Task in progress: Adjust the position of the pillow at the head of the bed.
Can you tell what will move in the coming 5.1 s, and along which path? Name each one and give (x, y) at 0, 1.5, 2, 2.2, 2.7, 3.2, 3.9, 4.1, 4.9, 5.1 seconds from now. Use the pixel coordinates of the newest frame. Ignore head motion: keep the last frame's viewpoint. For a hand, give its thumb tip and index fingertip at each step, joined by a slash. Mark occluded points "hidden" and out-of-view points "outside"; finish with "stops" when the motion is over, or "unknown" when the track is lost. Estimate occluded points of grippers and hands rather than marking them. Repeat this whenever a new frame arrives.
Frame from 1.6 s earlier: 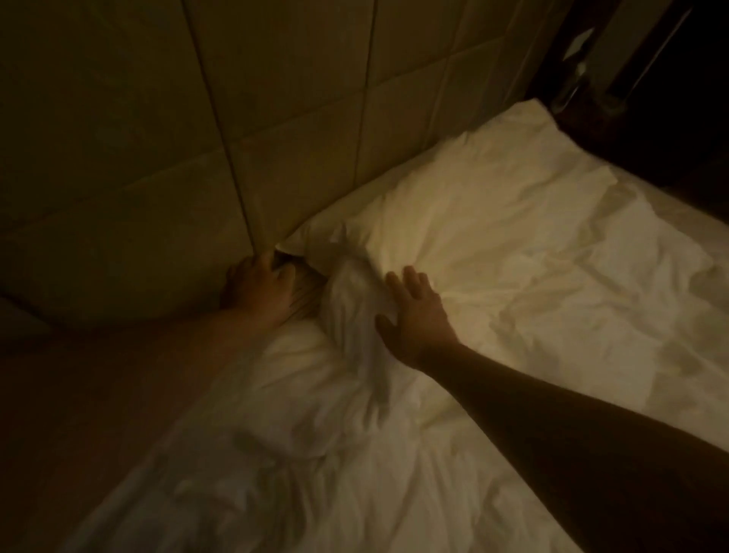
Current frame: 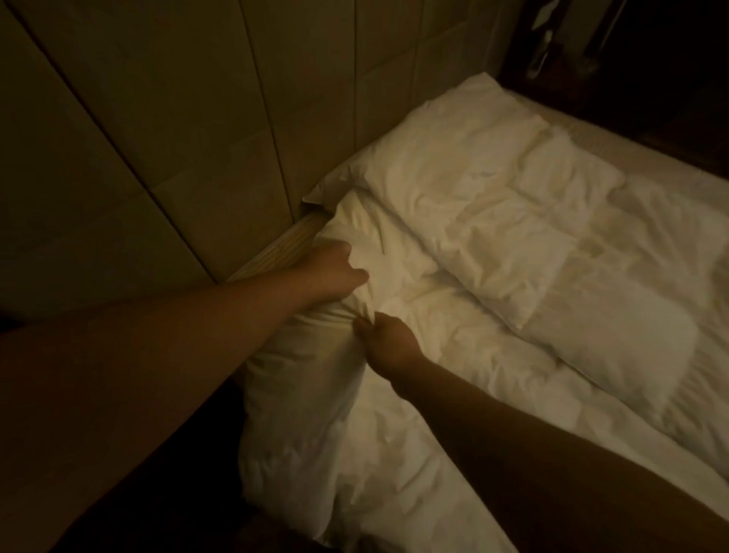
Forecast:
white quilt: (478, 314) (680, 372) (534, 226) (526, 216) (513, 199) outside stops
left hand: (375, 267)/(355, 258) (496, 152)/(491, 177) (429, 110)/(436, 131) unknown
right hand: (360, 314)/(361, 322) (567, 421)/(563, 444) (531, 269)/(538, 274) unknown

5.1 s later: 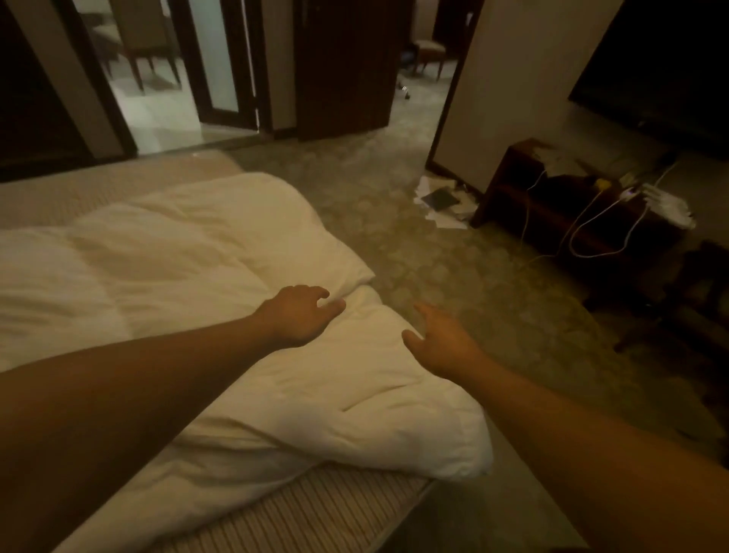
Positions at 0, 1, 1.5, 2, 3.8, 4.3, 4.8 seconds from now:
white quilt: (216, 302) (309, 367) (285, 358) (278, 314) (306, 184) (248, 158) (214, 190)
left hand: (345, 298)/(327, 293) (386, 422)/(381, 426) (390, 420)/(393, 435) (414, 341)/(426, 365) unknown
right hand: (400, 331)/(416, 303) (431, 444)/(423, 426) (442, 395)/(430, 390) (419, 325)/(409, 324) (398, 145)/(397, 152) (336, 106)/(336, 115) (278, 132)/(281, 138)

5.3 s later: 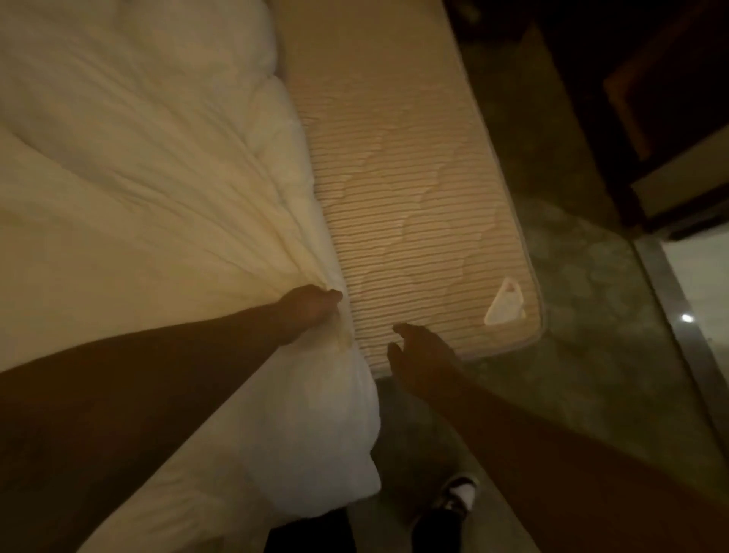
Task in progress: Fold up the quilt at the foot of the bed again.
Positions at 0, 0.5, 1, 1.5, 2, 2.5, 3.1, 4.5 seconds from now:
white quilt: (171, 239) (89, 115) (89, 115) (89, 115) (89, 115) (89, 115) (89, 115) (168, 25)
left hand: (342, 287)/(330, 296) (406, 202)/(383, 222) (426, 61)/(381, 83) outside outside outside outside (306, 62)/(269, 58)
right hand: (392, 335)/(396, 316) (489, 176)/(470, 144) (521, 3)/outside outside outside outside outside outside

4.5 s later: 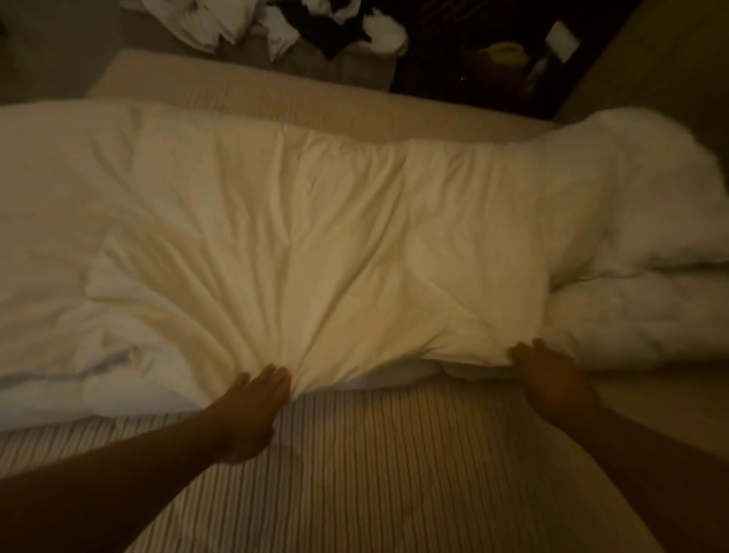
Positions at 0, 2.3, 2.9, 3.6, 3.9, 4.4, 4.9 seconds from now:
white quilt: (342, 262) (543, 269) (33, 216) stops
left hand: (276, 418)/(289, 364) (567, 399)/(572, 355) (563, 426)/(535, 372) unknown
right hand: (524, 379)/(519, 361) outside (676, 366)/(668, 367) unknown

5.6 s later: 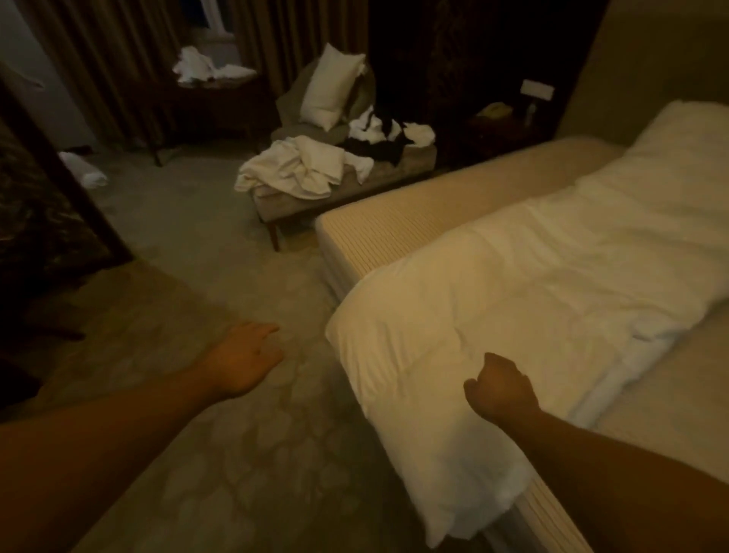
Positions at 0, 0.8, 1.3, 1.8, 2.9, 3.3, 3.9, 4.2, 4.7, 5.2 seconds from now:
white quilt: (535, 296) (535, 296) (463, 358) (450, 380) (442, 382) (465, 315) (448, 298) (450, 285) (514, 251) (600, 251)
left hand: (286, 347)/(275, 323) (351, 296)/(358, 291) (358, 350)/(367, 334) (373, 367)/(372, 393) (367, 376)/(382, 389) (343, 312)/(351, 324) (291, 289)/(299, 288) (296, 271)/(288, 290) (399, 205)/(387, 219) (578, 136)/(578, 135)
right hand: (470, 381)/(482, 370) (456, 422)/(488, 458) (443, 493)/(452, 535) (409, 436)/(410, 446) (396, 434)/(397, 429) (391, 401)/(406, 395) (338, 410)/(367, 432) (362, 408)/(382, 435) (515, 319)/(530, 351) (660, 183)/(707, 184)

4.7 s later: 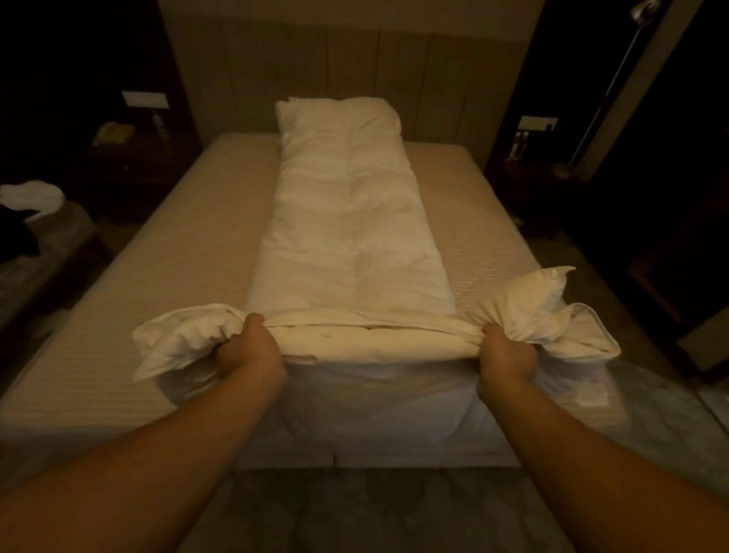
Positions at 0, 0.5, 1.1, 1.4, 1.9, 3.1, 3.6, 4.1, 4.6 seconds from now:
white quilt: (353, 262) (365, 196) (351, 207) (353, 211) (359, 232) (353, 233) (345, 282) (337, 266) (320, 221)
left hand: (259, 310)/(241, 336) (323, 139)/(313, 137) (306, 234)/(290, 225) (276, 247)/(253, 264) (276, 297)/(256, 317) (332, 237)/(315, 217) (335, 270)/(317, 255) (343, 289)/(331, 271) (295, 253)/(286, 246)
right hand: (486, 320)/(500, 330) (399, 155)/(415, 145) (382, 233)/(394, 228) (428, 246)/(460, 250) (451, 289)/(474, 306) (371, 230)/(391, 219) (356, 270)/(371, 260) (345, 289)/(357, 275) (347, 260)/(362, 254)

